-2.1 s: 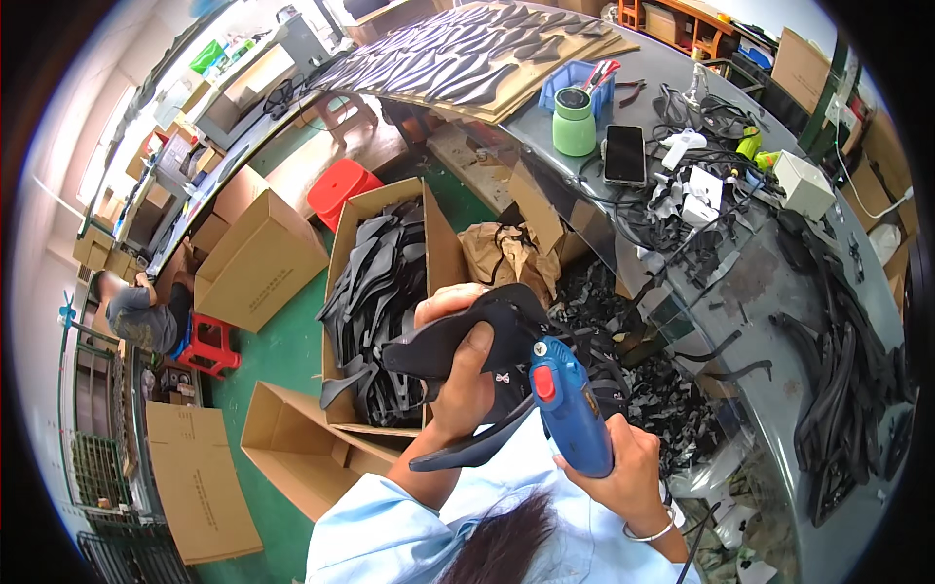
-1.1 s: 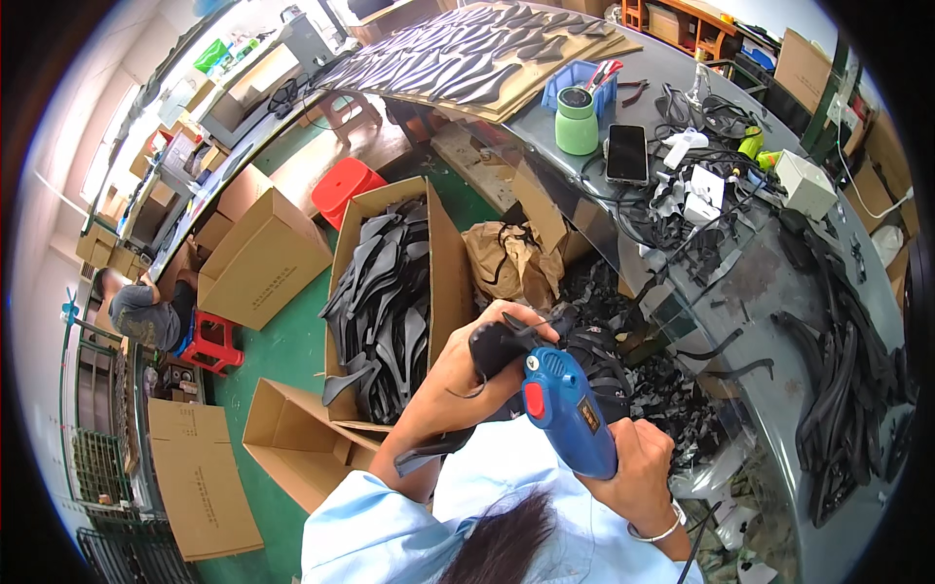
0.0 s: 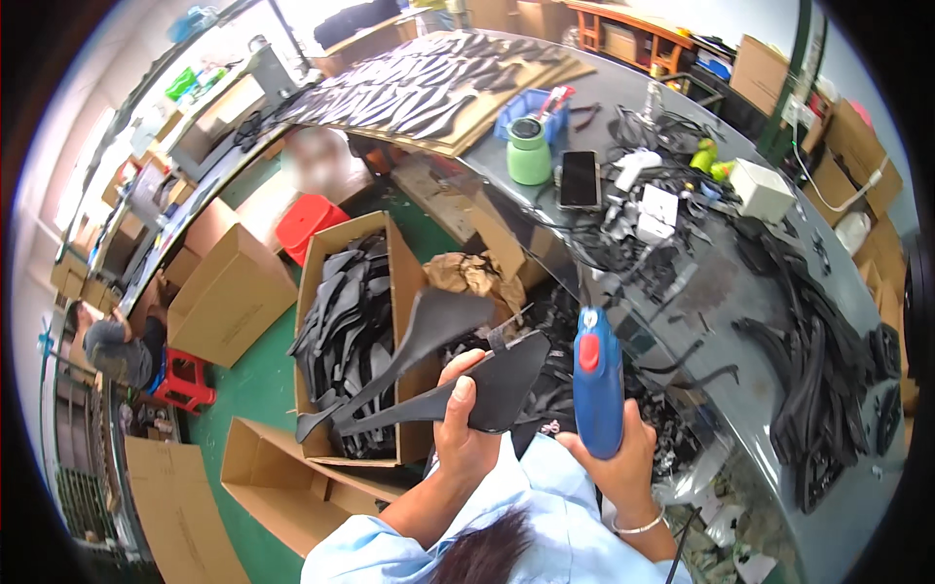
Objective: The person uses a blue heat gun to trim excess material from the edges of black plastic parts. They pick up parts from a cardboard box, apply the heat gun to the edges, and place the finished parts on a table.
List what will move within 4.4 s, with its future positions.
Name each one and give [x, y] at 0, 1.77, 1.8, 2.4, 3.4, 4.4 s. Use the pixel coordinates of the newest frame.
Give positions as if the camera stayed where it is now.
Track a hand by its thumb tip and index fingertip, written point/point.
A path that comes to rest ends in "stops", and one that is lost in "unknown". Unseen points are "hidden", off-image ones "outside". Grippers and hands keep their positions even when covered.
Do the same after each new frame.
blue electric trimming tool: [598, 384] [552, 421] [551, 420] [569, 419] [679, 430] [724, 348]
black forked saddle part: [446, 372] [318, 497] [321, 500] hidden hidden hidden
black forked saddle part: hidden hidden hidden hidden [765, 337] [623, 395]
left hand: [460, 383]/[479, 350] [317, 484]/[319, 484] [319, 494]/[322, 494] [346, 469]/[346, 466] [718, 297]/[731, 285] [503, 405]/[530, 384]
right hand: [557, 441]/[603, 425] [541, 470]/[578, 452] [542, 471]/[577, 453] [550, 468]/[590, 452] [641, 451]/[664, 455] [694, 378]/[697, 370]

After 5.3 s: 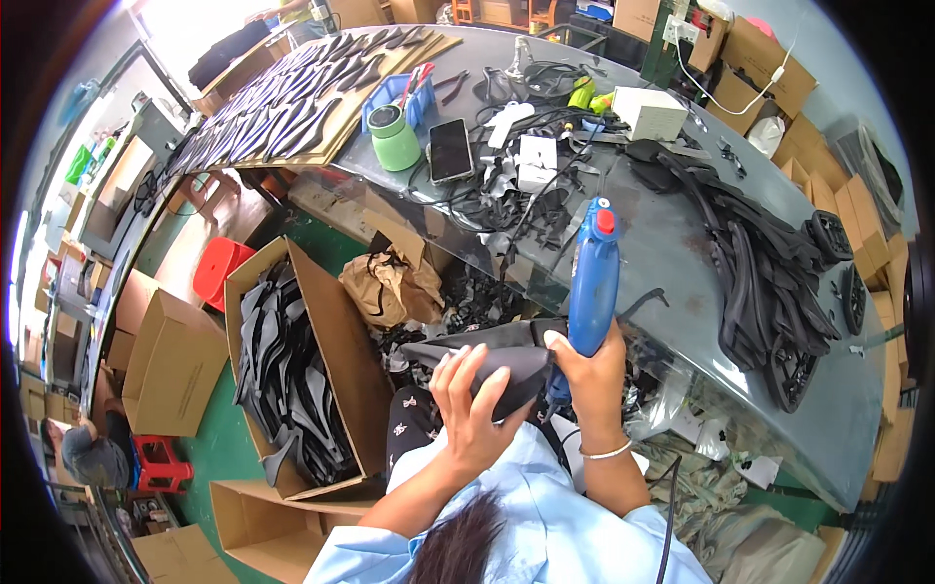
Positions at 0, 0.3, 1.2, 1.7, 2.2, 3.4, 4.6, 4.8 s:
blue electric trimming tool: [593, 280] [566, 300] [464, 406] [466, 405] [515, 327] [470, 403] [478, 405] [479, 405]
black forked saddle part: [489, 365] [480, 377] [390, 325] [417, 332] [455, 392] [316, 420] [301, 411] [300, 413]
left hand: [515, 402]/[500, 374] [447, 354]/[445, 341] [357, 373]/[349, 337] [392, 381]/[377, 343] [444, 396]/[442, 365] [319, 414]/[332, 339] [372, 373]/[374, 342] [349, 377]/[340, 342]
right hand: [552, 334]/[574, 315] [539, 367]/[562, 340] [464, 459]/[505, 435] [466, 462]/[506, 434] [489, 407]/[525, 369] [480, 459]/[507, 431] [502, 450]/[523, 428] [493, 451]/[520, 430]

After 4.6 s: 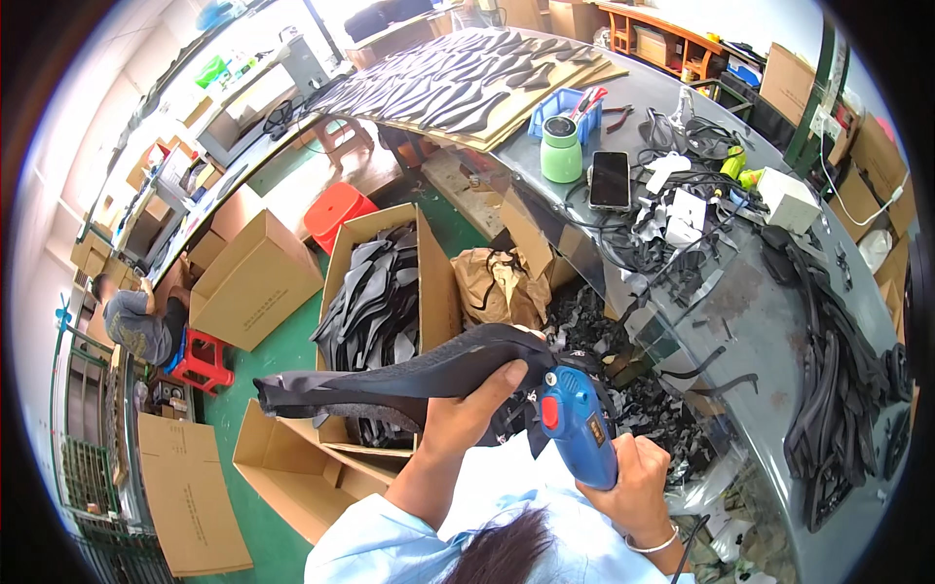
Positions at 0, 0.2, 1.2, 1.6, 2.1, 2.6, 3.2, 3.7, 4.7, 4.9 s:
blue electric trimming tool: [579, 426] [581, 427] [571, 431] [565, 439] [568, 445] [577, 414] [566, 432] [568, 437] [564, 448] [556, 452]
black forked saddle part: [424, 377] [426, 380] [459, 309] [486, 342] [489, 387] [492, 379] [445, 414] [446, 413] [379, 386] [376, 393]
left hand: [514, 366]/[521, 337] [494, 363]/[492, 326] [511, 384]/[533, 355] [539, 391]/[555, 357] [559, 393]/[566, 371] [538, 435]/[574, 383] [475, 362]/[470, 330] [500, 380]/[496, 348] [504, 404]/[518, 386] [503, 405]/[523, 383]
right hand: [581, 475]/[611, 461] [575, 473]/[609, 461] [582, 477]/[609, 463] [559, 490]/[596, 474] [551, 501]/[593, 480] [564, 477]/[595, 450] [557, 485]/[602, 469] [572, 487]/[602, 469] [580, 480]/[611, 476] [574, 482]/[608, 479]

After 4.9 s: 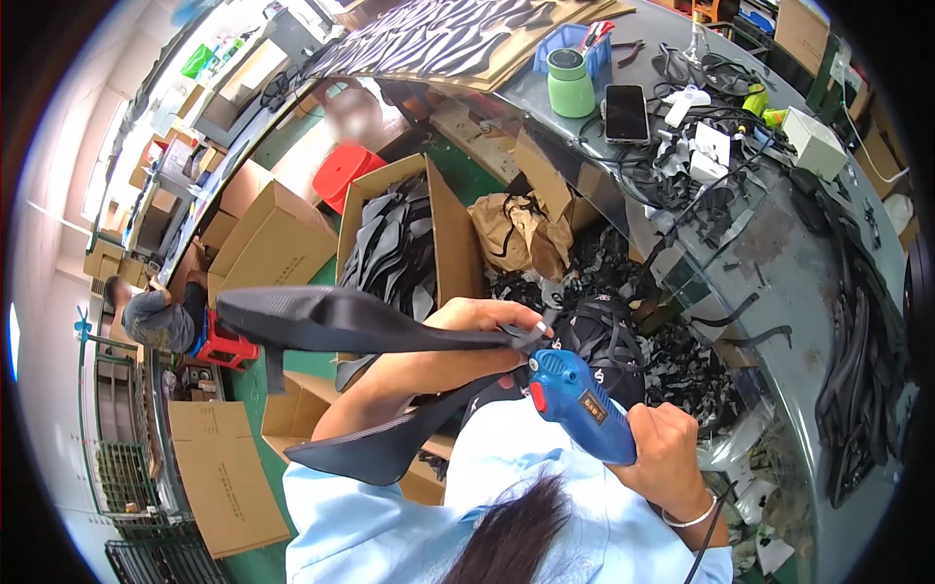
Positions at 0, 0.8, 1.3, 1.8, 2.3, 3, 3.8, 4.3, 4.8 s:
blue electric trimming tool: [581, 407] [567, 403] [584, 393] [579, 396] [584, 389] [577, 401] [709, 293] [606, 377] [596, 387]
black forked saddle part: [383, 350] [417, 324] [452, 333] [470, 361] [476, 367] [491, 360] [563, 358] [434, 289] [433, 281]
left hand: [522, 357]/[543, 332] [546, 351]/[556, 314] [450, 298]/[432, 253] [494, 338]/[462, 289] [509, 335]/[486, 288] [529, 351]/[555, 318] [604, 410]/[624, 385] [468, 318]/[482, 278] [508, 337]/[519, 297]
right hand: [601, 441]/[637, 438] [583, 447]/[615, 437] [591, 436]/[627, 433] [578, 450]/[615, 435] [587, 437]/[621, 430] [588, 439]/[619, 433] [642, 360]/[671, 330] [609, 425]/[640, 415] [607, 433]/[633, 420]

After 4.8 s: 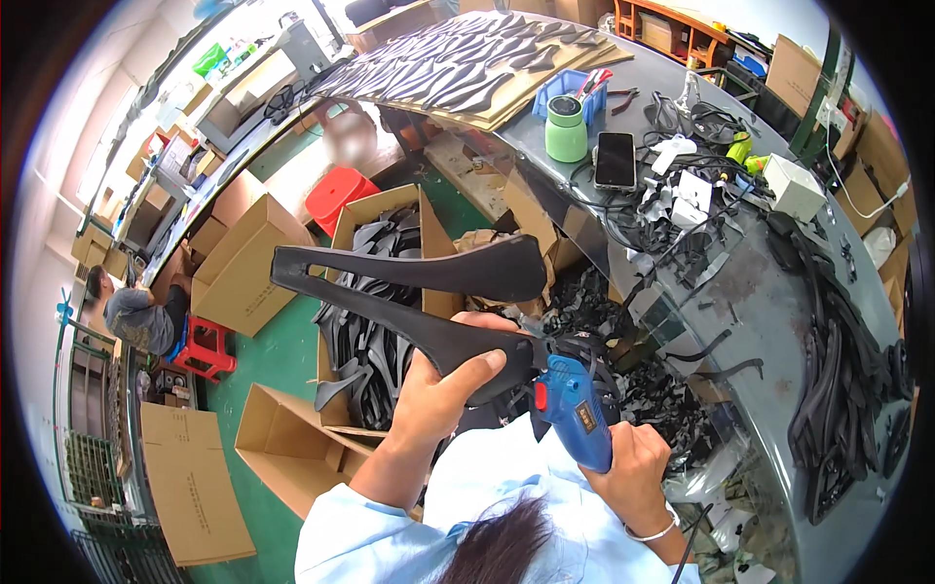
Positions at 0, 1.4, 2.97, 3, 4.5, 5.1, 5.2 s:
blue electric trimming tool: [574, 413] [575, 400] [727, 434] [731, 433] [557, 396] stops
black forked saddle part: hidden hidden [771, 329] [771, 325] [535, 303] stops
left hand: [498, 361]/[508, 326] [379, 412]/[378, 406] [732, 323]/[739, 309] [731, 323]/[735, 308] [500, 336]/[495, 302] [504, 366]/[492, 323] [509, 367]/[498, 324]
right hand: [584, 456]/[609, 444] [572, 449]/[602, 431] [679, 443]/[694, 440] [684, 443]/[694, 444] [542, 446]/[588, 433] [539, 455]/[584, 442] [540, 454]/[585, 442]

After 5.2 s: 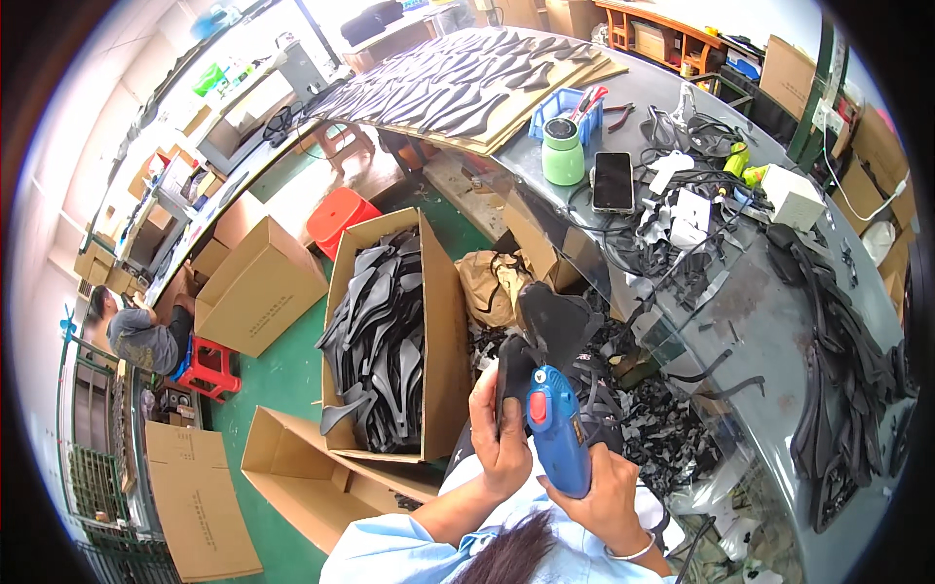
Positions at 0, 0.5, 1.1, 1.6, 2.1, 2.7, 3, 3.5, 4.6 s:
blue electric trimming tool: [558, 431] [624, 383] [678, 348] [572, 422] [568, 431] [573, 431] [575, 432] [569, 435] [559, 452]
black forked saddle part: [538, 343] [552, 406] [552, 428] [438, 399] [433, 402] [419, 378] [423, 382] [424, 395] [472, 367]
left hand: [508, 404]/[497, 362] [529, 410]/[536, 382] [579, 434]/[607, 426] [444, 388]/[480, 328] [461, 384]/[495, 340] [478, 367]/[496, 338] [485, 376]/[488, 337] [502, 378]/[499, 341] [542, 401]/[554, 373]
right hand: [541, 483]/[585, 470] [580, 446]/[626, 427] [618, 416]/[646, 372] [547, 481]/[599, 463] [555, 483]/[599, 469] [577, 480]/[607, 466] [577, 481]/[606, 467] [565, 484]/[598, 471] [560, 502]/[593, 487]

